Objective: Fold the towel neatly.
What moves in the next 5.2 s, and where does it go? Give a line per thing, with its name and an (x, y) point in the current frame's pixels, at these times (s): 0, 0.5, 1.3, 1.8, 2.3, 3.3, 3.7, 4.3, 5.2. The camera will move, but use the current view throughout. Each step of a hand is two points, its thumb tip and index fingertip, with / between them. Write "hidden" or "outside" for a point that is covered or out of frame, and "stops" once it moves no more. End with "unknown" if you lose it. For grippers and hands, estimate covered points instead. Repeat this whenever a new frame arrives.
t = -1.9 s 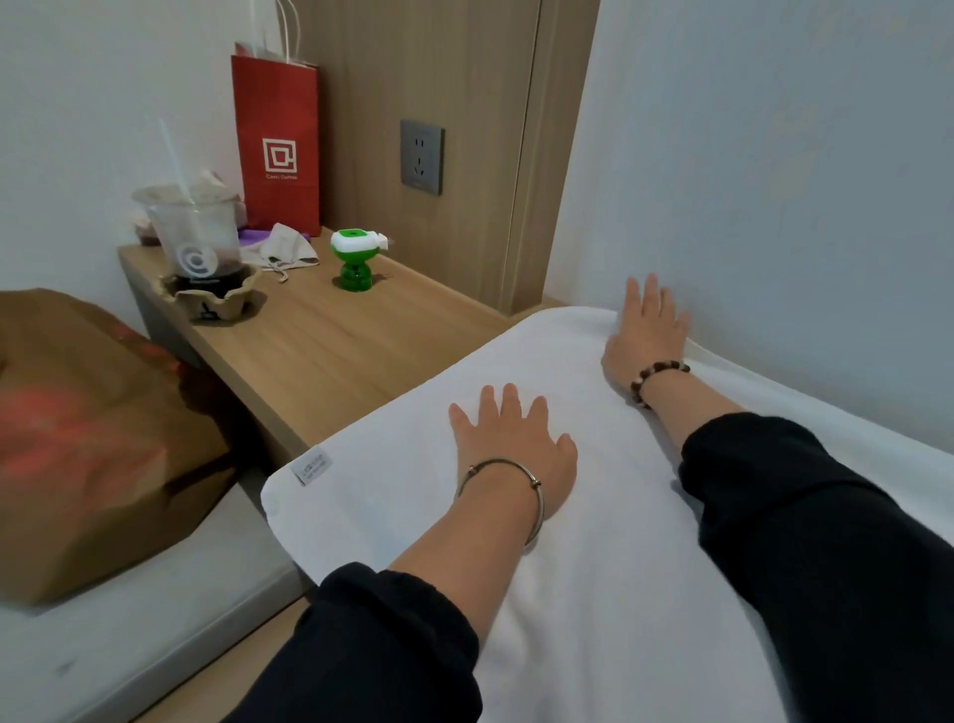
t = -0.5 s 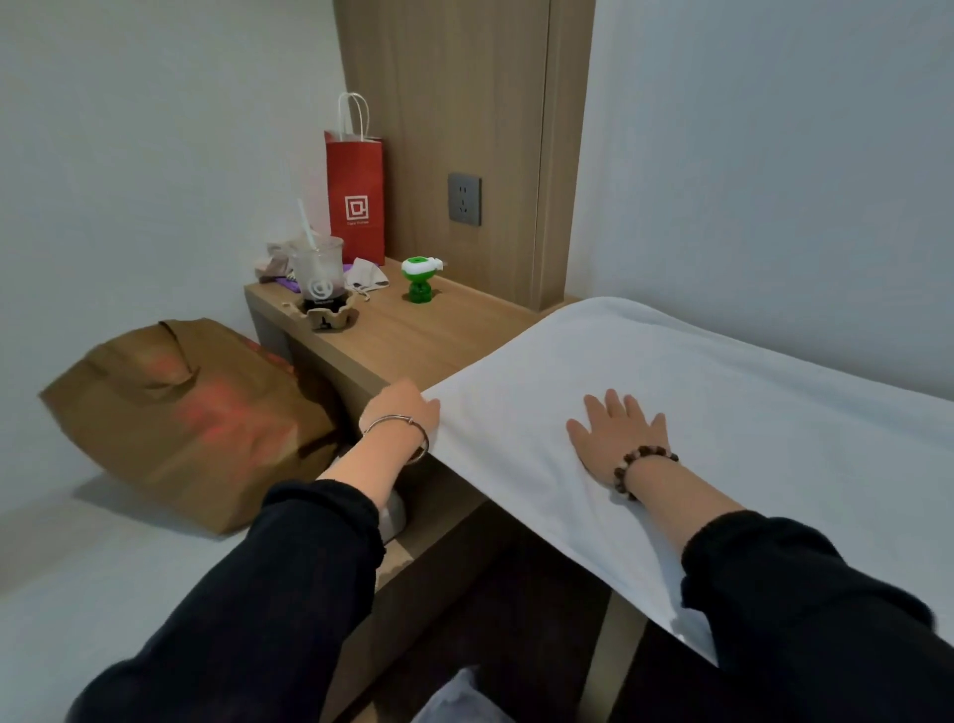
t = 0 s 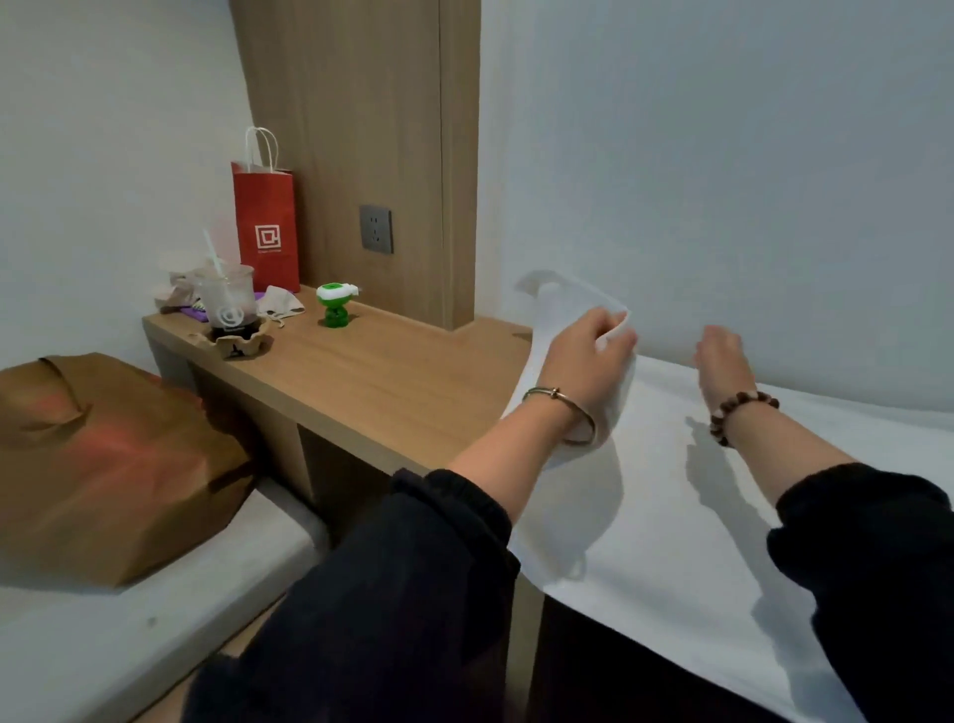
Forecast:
white towel: (678, 499) (772, 531) (680, 562) (695, 536) (711, 499) (716, 502) (711, 521) (703, 504) (726, 474)
left hand: (625, 331)/(613, 350) (722, 518)/(692, 489) (614, 451)/(582, 451) (688, 463)/(669, 426) (713, 414)/(707, 389) (624, 365)/(652, 359) (607, 417)/(623, 429) (627, 459)/(617, 420) (578, 373)/(616, 369)
right hand: (703, 328)/(692, 340) (736, 434)/(729, 436) (715, 489)/(756, 524) (761, 460)/(767, 438) (791, 423)/(803, 408) (893, 414)/(864, 414) (899, 484)/(875, 485) (813, 512)/(798, 471) (927, 384)/(886, 384)

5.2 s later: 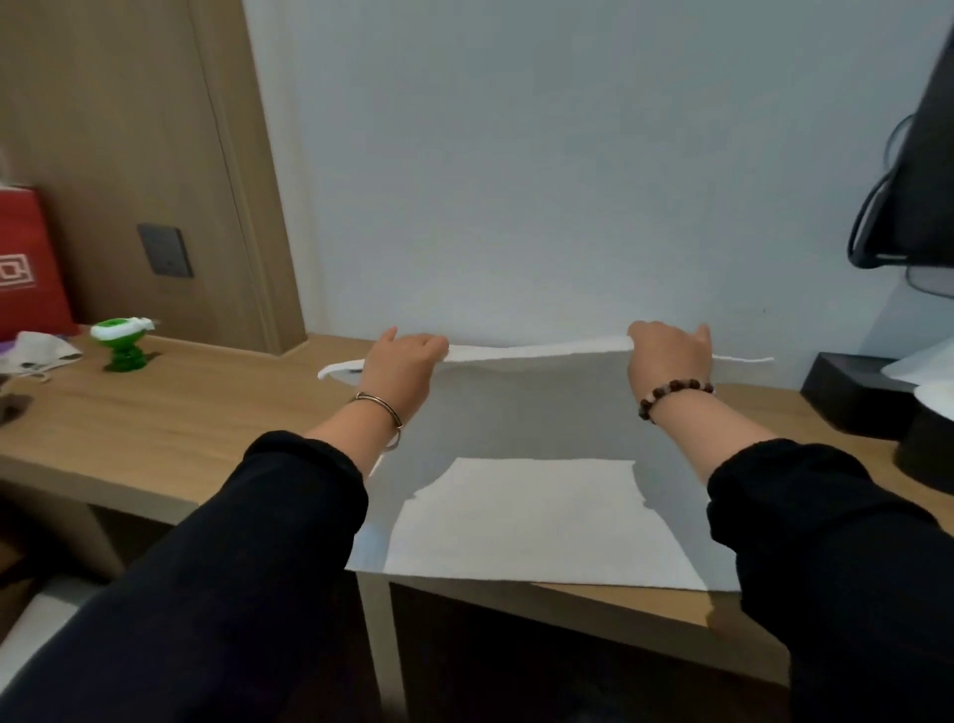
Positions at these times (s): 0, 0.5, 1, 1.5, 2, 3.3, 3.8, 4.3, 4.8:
white towel: (537, 447) (531, 466) (535, 463) (543, 446) (542, 436) (541, 451) (546, 438) (528, 446) (522, 437)
left hand: (392, 379)/(428, 369) (465, 506)/(475, 469) (487, 503)/(492, 465) (485, 480)/(495, 447) (492, 466)/(480, 471) (433, 502)/(453, 486) (403, 498)/(410, 454) (319, 501)/(339, 486) (322, 475)/(325, 454)
right hand: (659, 343)/(637, 347) (657, 511)/(638, 502) (731, 505)/(723, 493) (650, 496)/(608, 449) (608, 484)/(597, 448) (615, 523)/(591, 486) (483, 518)/(466, 480) (389, 498)/(395, 496) (388, 503)/(374, 504)

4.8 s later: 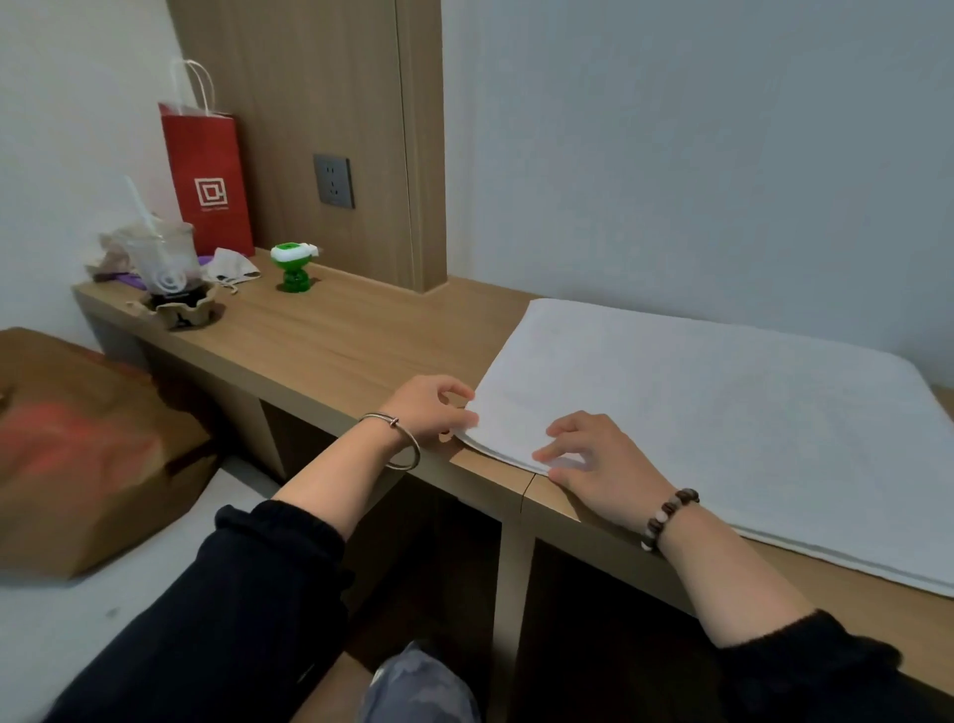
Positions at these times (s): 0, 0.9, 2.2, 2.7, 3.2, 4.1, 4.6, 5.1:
white towel: (708, 417) (709, 424) (741, 430) (738, 430) (736, 429) (715, 422) stops
left hand: (476, 417)/(477, 397) (493, 436)/(497, 430) (616, 486)/(612, 494) (633, 485)/(627, 484) (645, 494)/(631, 495) (672, 515)/(659, 491) (682, 503)/(672, 499) (688, 506)/(668, 509)
right hand: (543, 459)/(527, 457) (598, 457)/(602, 483) (710, 516)/(715, 534) (694, 509)/(708, 519) (709, 507)/(709, 520) (699, 516)/(708, 509) (714, 510)/(723, 526) (720, 520)/(724, 527)

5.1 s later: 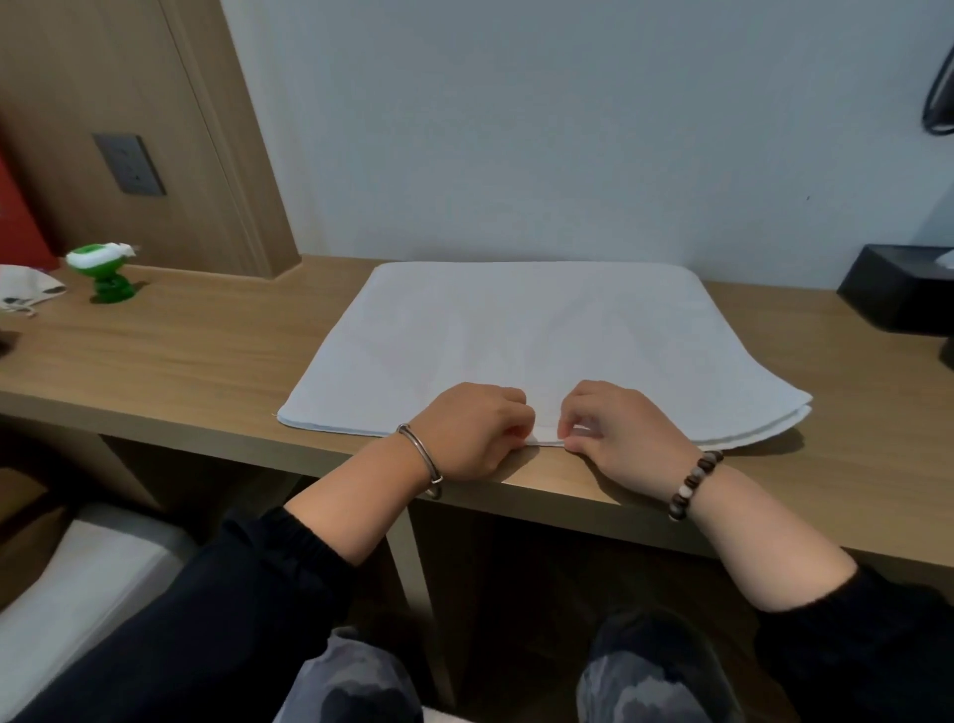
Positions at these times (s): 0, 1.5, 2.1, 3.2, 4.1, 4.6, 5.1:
white towel: (540, 350) (481, 343) (479, 344) (481, 345) (481, 344) (469, 345) (462, 380)
left hand: (528, 429)/(515, 437) (498, 386)/(505, 357) (577, 428)/(588, 386) (578, 427)/(576, 423) (575, 411)/(558, 422) (540, 381)/(537, 352) (523, 355)/(515, 342)
right hand: (558, 435)/(559, 440) (609, 413)/(597, 411) (613, 433)/(627, 440) (697, 401)/(690, 409) (687, 413)/(705, 435) (617, 370)/(617, 352) (578, 360)/(565, 347)

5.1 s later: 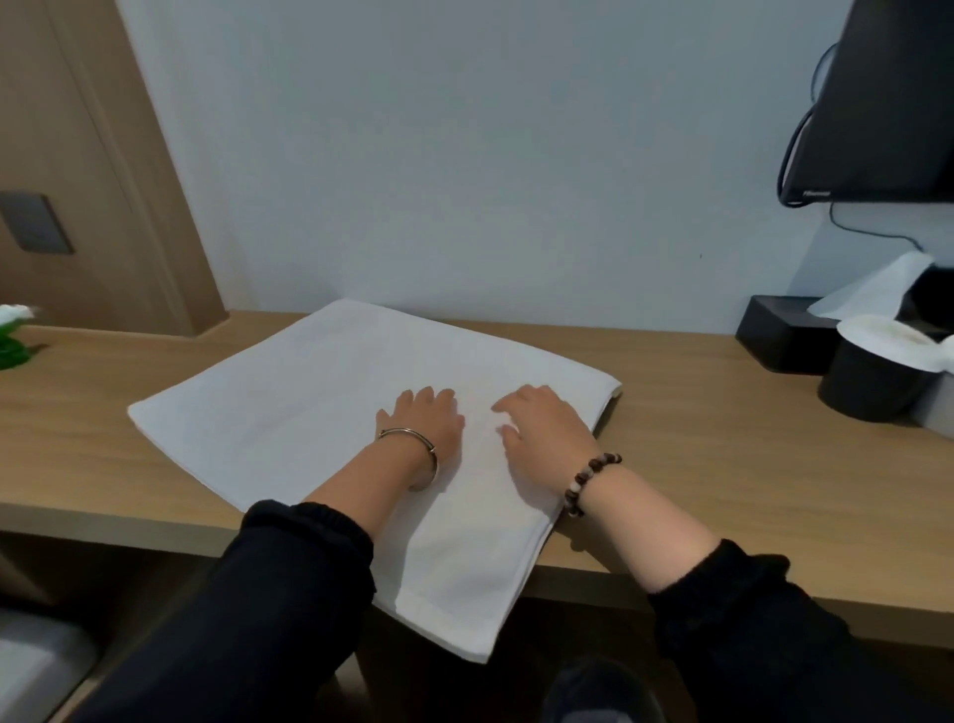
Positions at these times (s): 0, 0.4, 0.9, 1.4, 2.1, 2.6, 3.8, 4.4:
white towel: (391, 440) (389, 438) (389, 438) (391, 440) (467, 432) (481, 463) (467, 450) (467, 450)
left hand: (451, 411)/(444, 397) (471, 422)/(460, 389) (470, 421)/(459, 388) (454, 415)/(458, 386) (451, 412)/(445, 413) (468, 400)/(472, 378) (377, 359)/(371, 340) (405, 377)/(410, 352)
right hand: (500, 417)/(490, 403) (556, 398)/(570, 375) (519, 406)/(534, 380) (497, 440)/(504, 406) (500, 405)/(512, 380) (545, 373)/(546, 388) (480, 353)/(486, 337) (476, 367)/(490, 346)

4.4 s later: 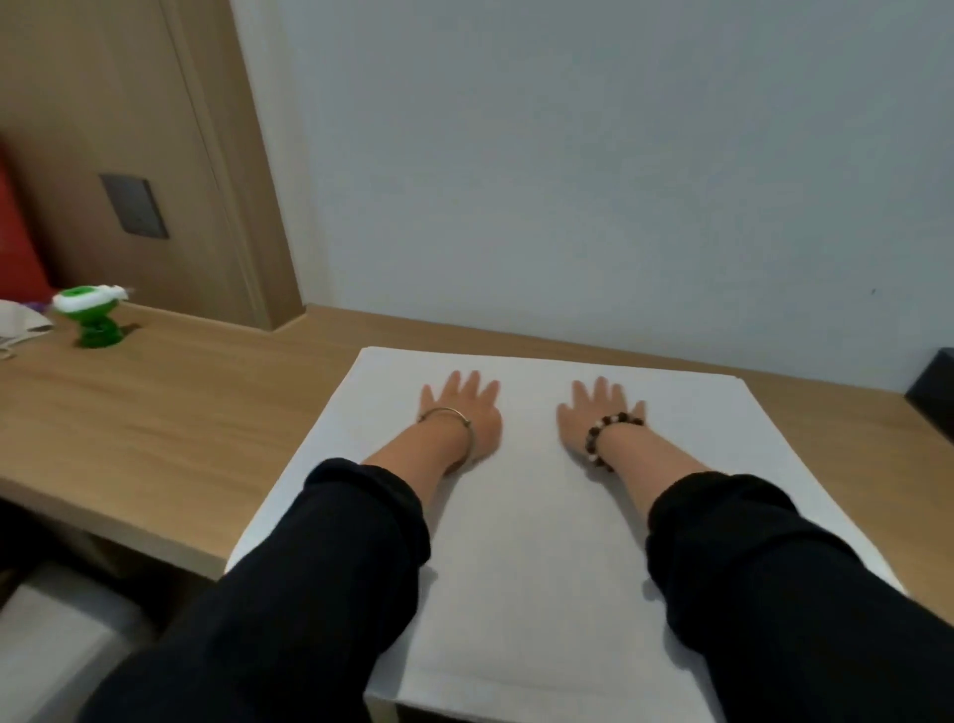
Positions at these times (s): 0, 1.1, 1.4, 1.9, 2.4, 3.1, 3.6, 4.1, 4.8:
white towel: (544, 499) (544, 499) (563, 500) (554, 520) (537, 566) (518, 538) (528, 537) (520, 517) (521, 513)
left hand: (484, 404)/(491, 373) (378, 472)/(386, 431) (399, 475)/(421, 450) (467, 533)/(439, 562) (457, 445)/(455, 412) (420, 394)/(408, 369) (388, 381)/(389, 379) (378, 362)/(369, 360) (352, 370)/(356, 369)
right hand: (566, 402)/(582, 377) (631, 487)/(638, 448) (625, 507)/(633, 484) (629, 505)/(631, 458) (496, 541)/(486, 481) (596, 402)/(621, 383) (622, 393)/(624, 388) (637, 366)/(648, 371) (674, 362)/(666, 361)

